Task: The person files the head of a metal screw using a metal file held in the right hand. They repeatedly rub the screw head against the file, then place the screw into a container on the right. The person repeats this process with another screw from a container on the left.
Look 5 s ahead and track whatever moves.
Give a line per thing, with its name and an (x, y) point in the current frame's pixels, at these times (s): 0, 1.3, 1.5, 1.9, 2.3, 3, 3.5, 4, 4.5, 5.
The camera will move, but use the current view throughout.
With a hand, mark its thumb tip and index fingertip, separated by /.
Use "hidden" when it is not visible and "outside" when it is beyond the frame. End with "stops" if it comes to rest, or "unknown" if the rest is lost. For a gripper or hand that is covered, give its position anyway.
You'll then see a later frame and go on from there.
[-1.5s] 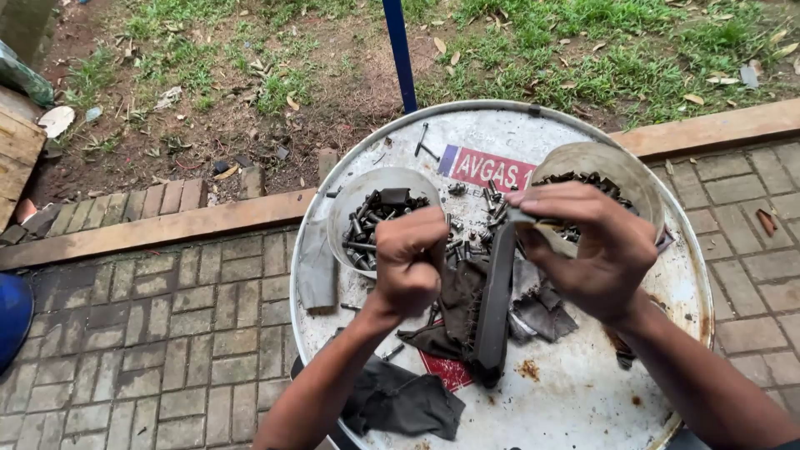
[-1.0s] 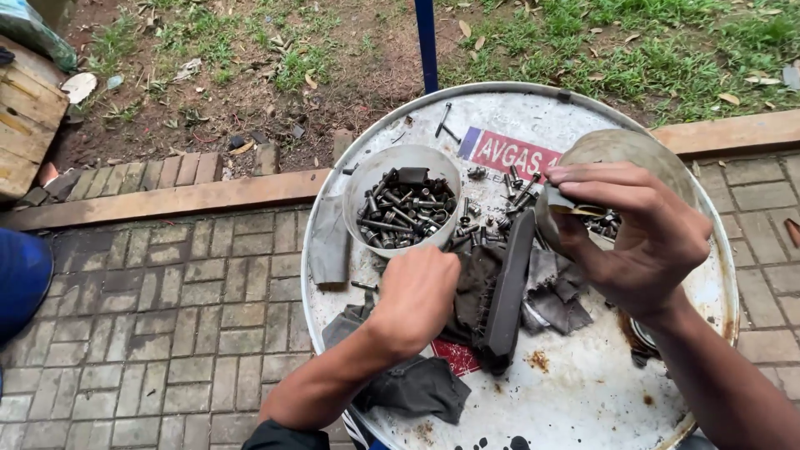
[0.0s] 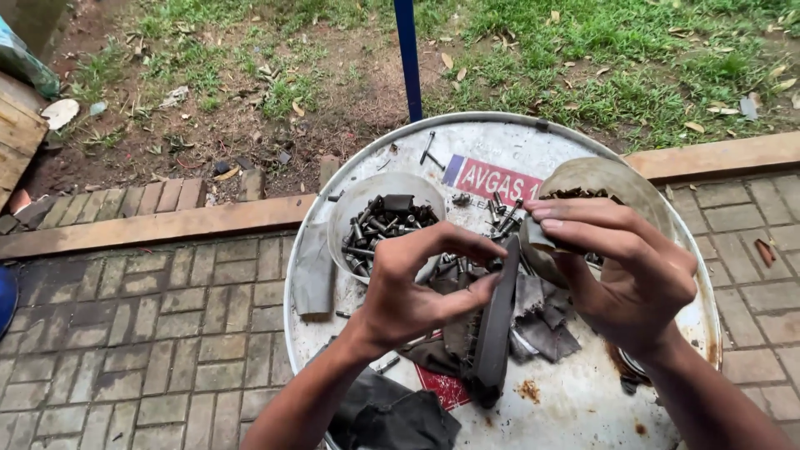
folded grey sandpaper pad: (540, 233) (517, 256) (525, 243) (539, 237) (522, 248) (520, 253) (528, 238) (524, 248) (518, 260) (520, 263)
metal screw: hidden (495, 263) (500, 267) (504, 267) (495, 255) (492, 263) (482, 247) (493, 262) stops
left hand: (502, 279)/(500, 252) (468, 262)/(487, 253) (473, 266)/(492, 257) (500, 276)/(493, 258) (496, 273)/(487, 250) (496, 279)/(498, 265) (489, 264)/(489, 237) (488, 272)/(490, 261) (486, 280)/(487, 266) (487, 280)/(486, 270)
right hand: (554, 246)/(552, 230) (519, 283)/(515, 270) (537, 261)/(523, 248) (542, 260)/(538, 249) (532, 286)/(514, 273) (520, 288)/(507, 272) (532, 263)/(524, 256) (526, 289)/(508, 269) (514, 301)/(499, 294) (509, 304)/(501, 295)

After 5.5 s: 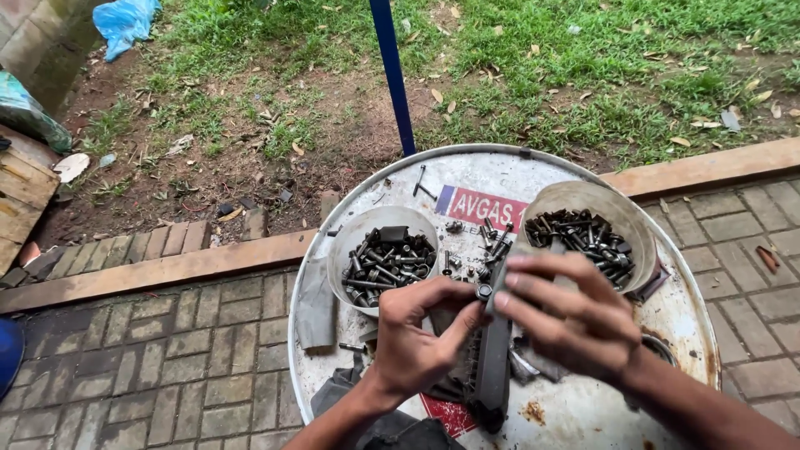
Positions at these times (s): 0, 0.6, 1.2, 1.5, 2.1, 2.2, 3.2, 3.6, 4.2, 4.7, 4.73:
folded grey sandpaper pad: (506, 280) (529, 259) (509, 287) (510, 276) (499, 313) (519, 319) (510, 281) (507, 292) (511, 297) (513, 306) (515, 292)
metal screw: (484, 291) (485, 297) (487, 297) (485, 296) (480, 293) (478, 292) (484, 298) (486, 299) (487, 307) stops
left hand: (485, 307)/(483, 295) (485, 310)/(486, 297) (483, 312)/(484, 299) (485, 311)/(484, 299) (477, 309)/(478, 301) (478, 307)/(478, 300) (486, 315)/(486, 300) (481, 315)/(482, 299) (486, 325)/(490, 305) stops
right hand: (505, 319)/(495, 302) (530, 285)/(519, 277) (508, 326)/(497, 321) (503, 322)/(497, 306) (490, 353)/(484, 345) (513, 377)/(507, 349) (511, 318)/(501, 301) (498, 331)/(493, 320) (502, 339)/(498, 328) (501, 346)/(499, 337) (504, 339)/(501, 326)

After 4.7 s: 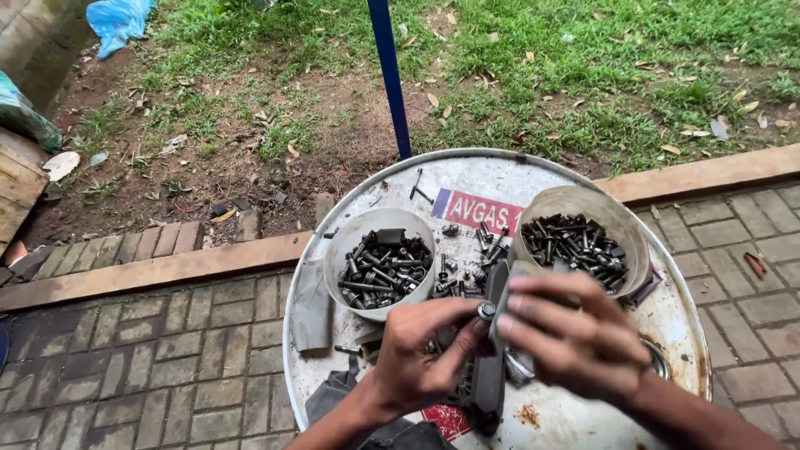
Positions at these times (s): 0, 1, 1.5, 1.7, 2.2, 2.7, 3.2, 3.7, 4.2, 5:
folded grey sandpaper pad: (512, 295) (515, 290) (510, 305) (512, 298) (521, 275) (505, 292) (505, 289) (518, 287) (498, 310) (505, 293)
left hand: (484, 327)/(491, 307) (487, 321)/(498, 323) (485, 324)/(491, 338) (485, 323)/(490, 339) (485, 317)/(483, 311) (479, 321)/(469, 319) (475, 322)/(461, 329) (484, 318)/(481, 314) (475, 316)/(484, 304) (473, 318)/(489, 308)
right hand: (502, 342)/(498, 329) (511, 327)/(504, 321) (504, 353)/(497, 340) (507, 338)/(498, 329) (527, 305)/(520, 301) (507, 330)/(494, 317) (509, 328)/(492, 313) (524, 329)/(510, 316) (502, 347)/(486, 344) (499, 319)/(491, 318)

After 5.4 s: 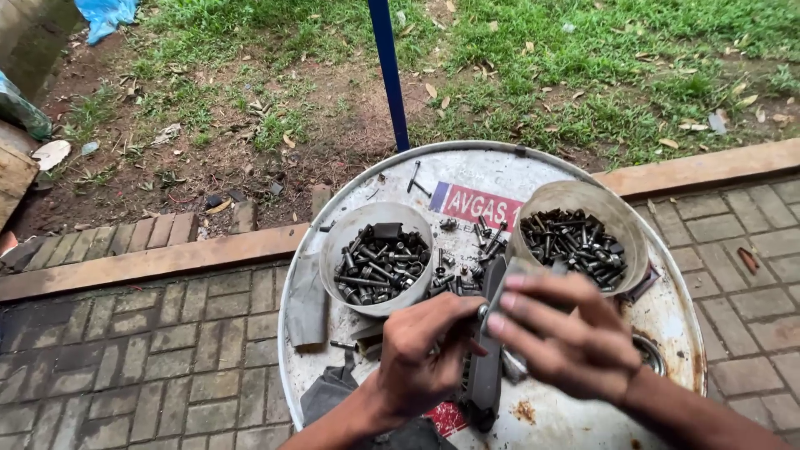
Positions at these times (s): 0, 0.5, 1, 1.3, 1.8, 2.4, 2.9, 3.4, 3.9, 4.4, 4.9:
folded grey sandpaper pad: (505, 291) (496, 313) (497, 305) (506, 290) (501, 323) (507, 292) (500, 309) (516, 258) (490, 280) (490, 267) (492, 270)
metal screw: (482, 311) (481, 311) (479, 310) (479, 310) (486, 316) (484, 311) (481, 308) (465, 294) (461, 286) (468, 286) (474, 288)
left hand: (470, 322)/(486, 306) (474, 322)/(487, 305) (468, 321)/(488, 309) (458, 320)/(488, 311) (478, 320)/(485, 312) (477, 318)/(485, 308) (474, 319)/(481, 307) (466, 304)/(466, 293) (458, 279)/(462, 291) (464, 286)/(467, 278) (468, 293)/(476, 289)
right hand: (501, 322)/(489, 322) (492, 335)/(484, 340) (493, 345)/(486, 331) (508, 363)/(486, 318) (505, 352)/(489, 341) (505, 335)/(495, 320) (502, 344)/(483, 338) (516, 275)/(513, 273) (495, 297)/(476, 302) (500, 307)/(477, 295) (486, 289)/(481, 296)

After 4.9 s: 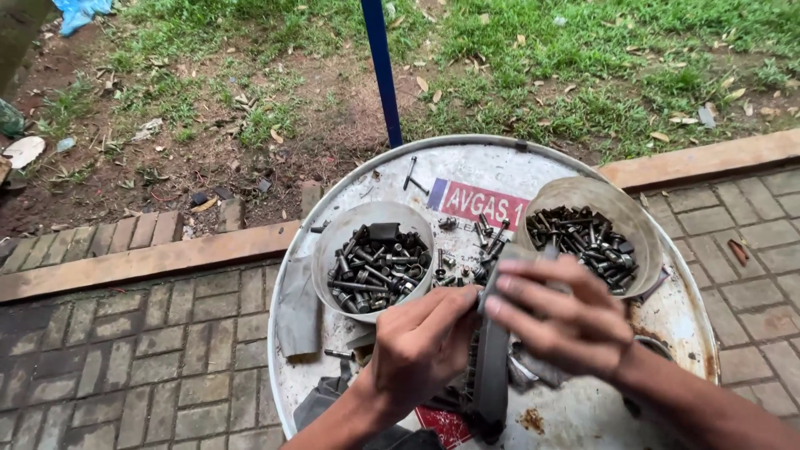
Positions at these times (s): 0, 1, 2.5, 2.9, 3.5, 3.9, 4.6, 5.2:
folded grey sandpaper pad: (500, 275) (509, 282) (496, 325) (506, 299) (507, 304) (502, 322) (501, 324) (514, 289)
metal screw: (480, 295) (482, 306) hidden (483, 313) (483, 313) (485, 319) (485, 321) (488, 314)
left hand: (473, 300)/(482, 296) (468, 307)/(482, 307) (478, 316)/(484, 315) (481, 316)/(483, 313) (477, 316)/(483, 312) (479, 325)/(482, 320) (478, 324)/(483, 321) (476, 312)/(485, 310)
right hand: (493, 296)/(488, 304) (511, 314)/(490, 314) (504, 354)/(482, 356) (504, 334)/(488, 334) (496, 328)/(492, 335) (501, 346)/(492, 352) (500, 352)/(491, 356) (517, 323)/(497, 319)

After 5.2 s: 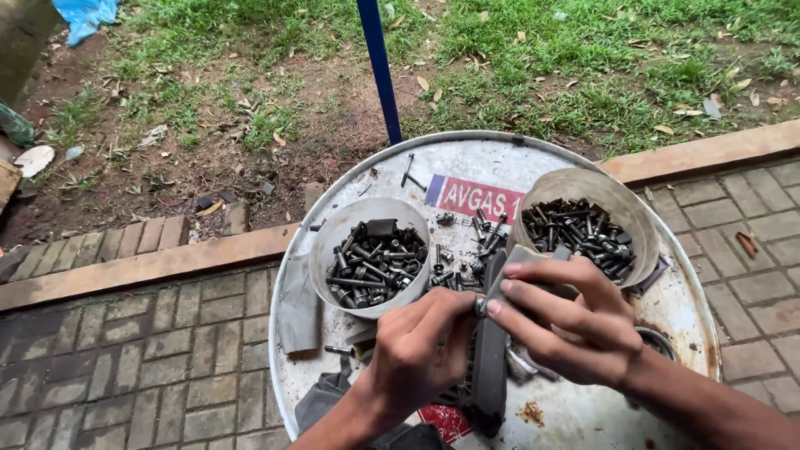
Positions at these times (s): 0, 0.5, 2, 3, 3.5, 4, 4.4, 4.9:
folded grey sandpaper pad: (506, 279) (506, 280) (497, 307) (504, 287) (502, 292) (495, 306) (502, 292) (496, 306)
left hand: (470, 303)/(478, 301) (462, 309)/(477, 299) (472, 318)/(478, 308) (476, 311)/(477, 306) (479, 310)/(477, 311) (476, 321)/(478, 311) (476, 311)/(472, 317) (474, 320)/(473, 314)
right hand: (509, 312)/(489, 310) (506, 318)/(489, 313) (500, 335)/(484, 338) (507, 319)/(488, 319) (503, 331)/(482, 324) (497, 338)/(483, 334) (503, 328)/(484, 324) (493, 336)/(484, 335)

